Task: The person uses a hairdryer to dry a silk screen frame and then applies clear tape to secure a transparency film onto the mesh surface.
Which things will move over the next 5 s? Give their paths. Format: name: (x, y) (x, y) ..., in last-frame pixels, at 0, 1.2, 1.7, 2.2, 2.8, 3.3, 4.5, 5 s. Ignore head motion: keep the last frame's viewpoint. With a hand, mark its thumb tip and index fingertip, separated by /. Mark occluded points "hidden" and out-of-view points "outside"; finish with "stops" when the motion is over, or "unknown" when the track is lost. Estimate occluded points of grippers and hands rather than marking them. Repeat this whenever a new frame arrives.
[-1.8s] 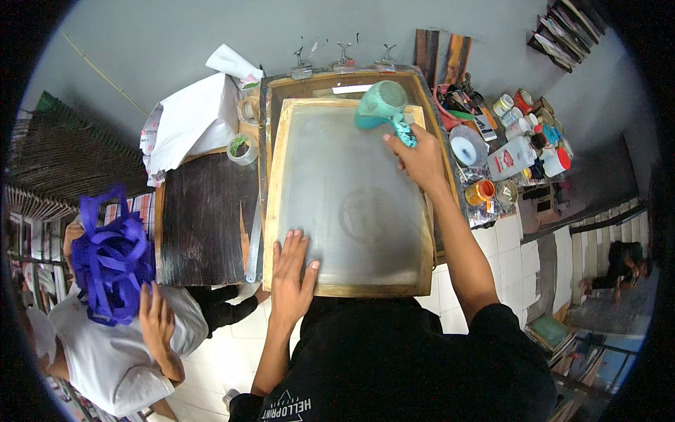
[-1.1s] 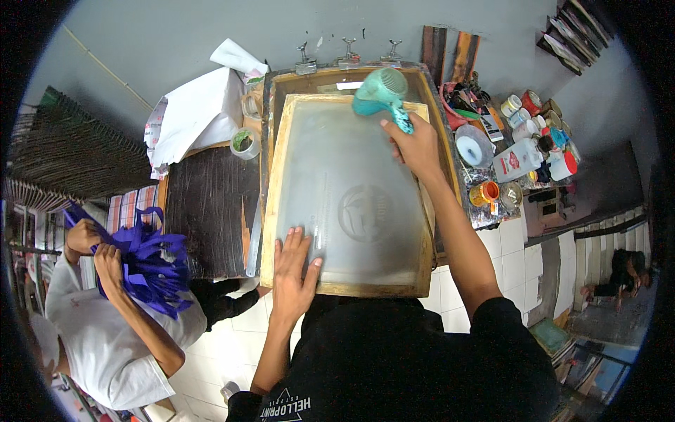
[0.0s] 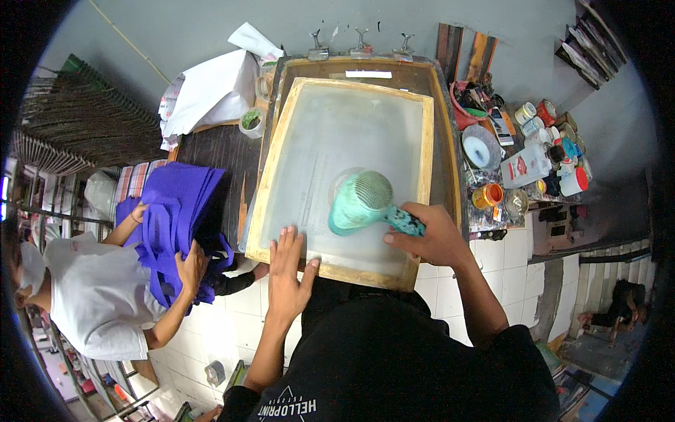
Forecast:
teal hairdryer: (362, 203) (381, 202) (420, 182) (412, 176) (396, 82) (318, 92) (343, 80) (354, 77)
left hand: (315, 260)/(301, 235) (325, 255)/(325, 255) (304, 247)/(298, 231) (328, 247)/(324, 236) (303, 248)/(284, 223) (301, 250)/(283, 226) (306, 247)/(286, 224) unknown
right hand: (386, 238)/(396, 226) (392, 248)/(405, 237) (420, 227)/(432, 220) (416, 220)/(427, 214) (394, 112)/(403, 121) (329, 121)/(347, 122) (350, 107)/(365, 113) (360, 103)/(373, 107)

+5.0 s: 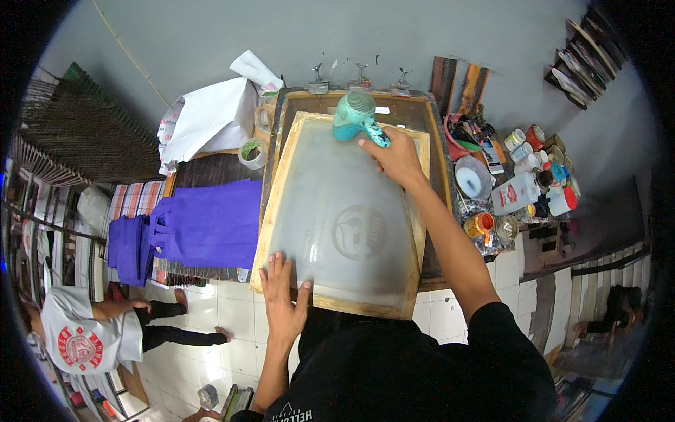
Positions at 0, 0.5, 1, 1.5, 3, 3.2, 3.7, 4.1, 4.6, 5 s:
teal hairdryer: (355, 115) (422, 136) (438, 227) (391, 272) (348, 120) (385, 124) (446, 211) (434, 252) (481, 258) (520, 250)
wooden silk screen frame: (347, 214) (349, 214) (349, 216) (347, 216) (345, 209) (345, 210) (344, 210) (344, 210) (268, 185) (291, 158)
right hand: (361, 142)/(373, 144) (421, 167)/(430, 174) (443, 262)/(449, 261) (408, 305)/(415, 297) (350, 150)/(364, 155) (385, 152)/(396, 163) (440, 241)/(442, 244) (435, 288)/(436, 281) (471, 296)/(472, 282) (504, 285)/(500, 277)

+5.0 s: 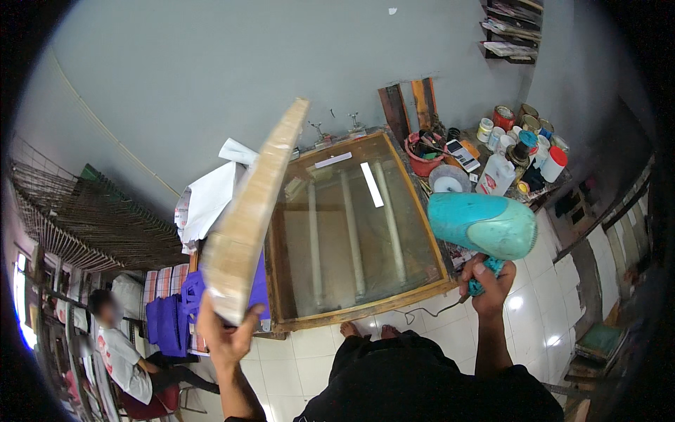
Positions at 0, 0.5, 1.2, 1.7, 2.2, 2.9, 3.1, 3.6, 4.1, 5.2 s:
teal hairdryer: (483, 226) (448, 226) (341, 262) (376, 244) (340, 229) (325, 182) (349, 173) (376, 182) (376, 229) (311, 261)
wooden silk screen frame: (253, 213) (321, 254) (321, 262) (326, 260) (325, 262) (326, 261) (325, 260) (330, 260) (330, 262) (324, 270)
left hand: (257, 310)/(223, 284) (335, 331)/(350, 314) (355, 336)/(359, 325) (355, 337)/(360, 327) (356, 338)/(358, 329) (356, 339)/(358, 331) (356, 339)/(358, 331) (354, 341)/(359, 328) (351, 345)/(360, 325) (352, 338)/(357, 319)
right hand: (478, 264)/(475, 259) (455, 266)/(455, 260) (363, 288)/(374, 283) (391, 269)/(401, 268) (358, 254)/(371, 253) (334, 202)/(348, 203) (355, 193)/(368, 196) (382, 203)/(398, 211) (391, 251)/(407, 252) (331, 282)/(347, 280)

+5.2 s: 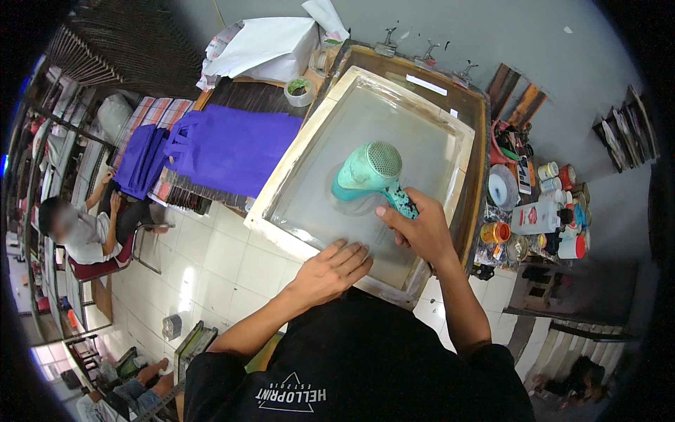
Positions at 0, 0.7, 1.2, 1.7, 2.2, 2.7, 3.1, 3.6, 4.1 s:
teal hairdryer: (369, 172) (387, 106) (439, 104) (449, 112) (413, 93) (409, 90) stops
right hand: (381, 210)/(392, 216) (392, 138)/(404, 148) (437, 128)/(442, 137) (446, 136)/(450, 145) (414, 118)/(421, 127) (410, 114)/(417, 120) stops

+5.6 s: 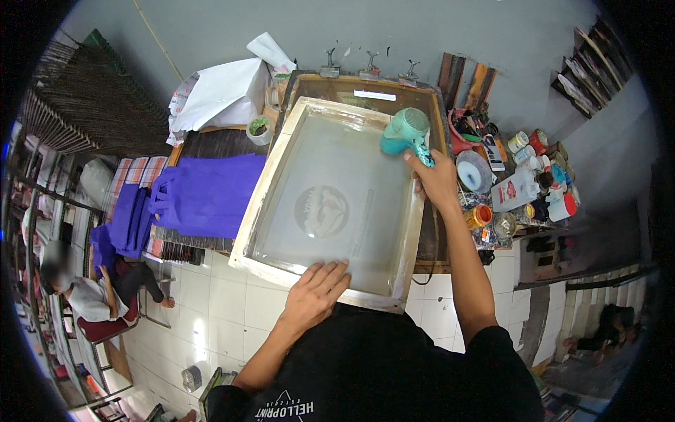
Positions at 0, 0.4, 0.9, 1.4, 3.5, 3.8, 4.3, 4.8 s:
teal hairdryer: (405, 132) (373, 112) (358, 110) (393, 121) (383, 309) (353, 295) (323, 278) (330, 277)
wooden silk screen frame: (333, 202) (332, 202) (333, 203) (333, 201) hidden (130, 354) (205, 366) (220, 366)
right hand: (406, 156)/(417, 167) (376, 135)/(387, 142) (364, 132)/(376, 140) (395, 143)/(406, 153) (403, 305)/(401, 305) (374, 295)/(370, 294) (334, 274)/(332, 273) (339, 278)/(342, 277)

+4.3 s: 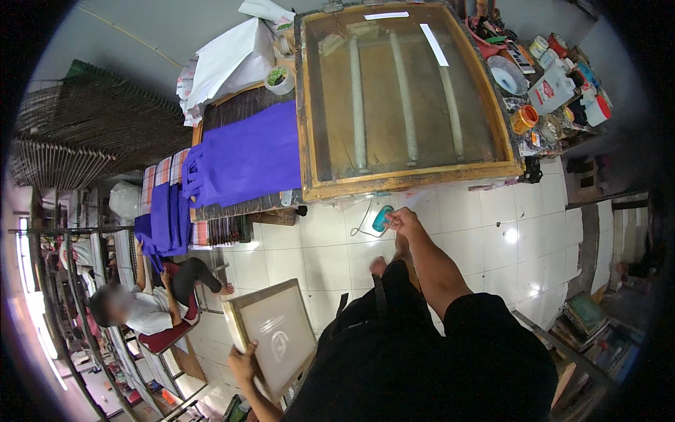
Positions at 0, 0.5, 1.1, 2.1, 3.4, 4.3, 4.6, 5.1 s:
teal hairdryer: (382, 218) (389, 216) (396, 213) hidden hidden hidden hidden hidden
wooden silk screen frame: (273, 340) (289, 336) (294, 324) (311, 305) (78, 46) (407, 20) (405, 53) (401, 53)
left hand: (253, 341)/(245, 345) (270, 346)/(264, 350) (289, 330)/(277, 334) (308, 310)/(290, 308) unknown
right hand: (392, 211)/(391, 211) (397, 215)/(400, 214) (441, 255)/(444, 253) (440, 277)/(440, 277) (490, 207)/(479, 206) (528, 59)/(485, 51) (520, 97)/(480, 74) (491, 84)/(463, 75)

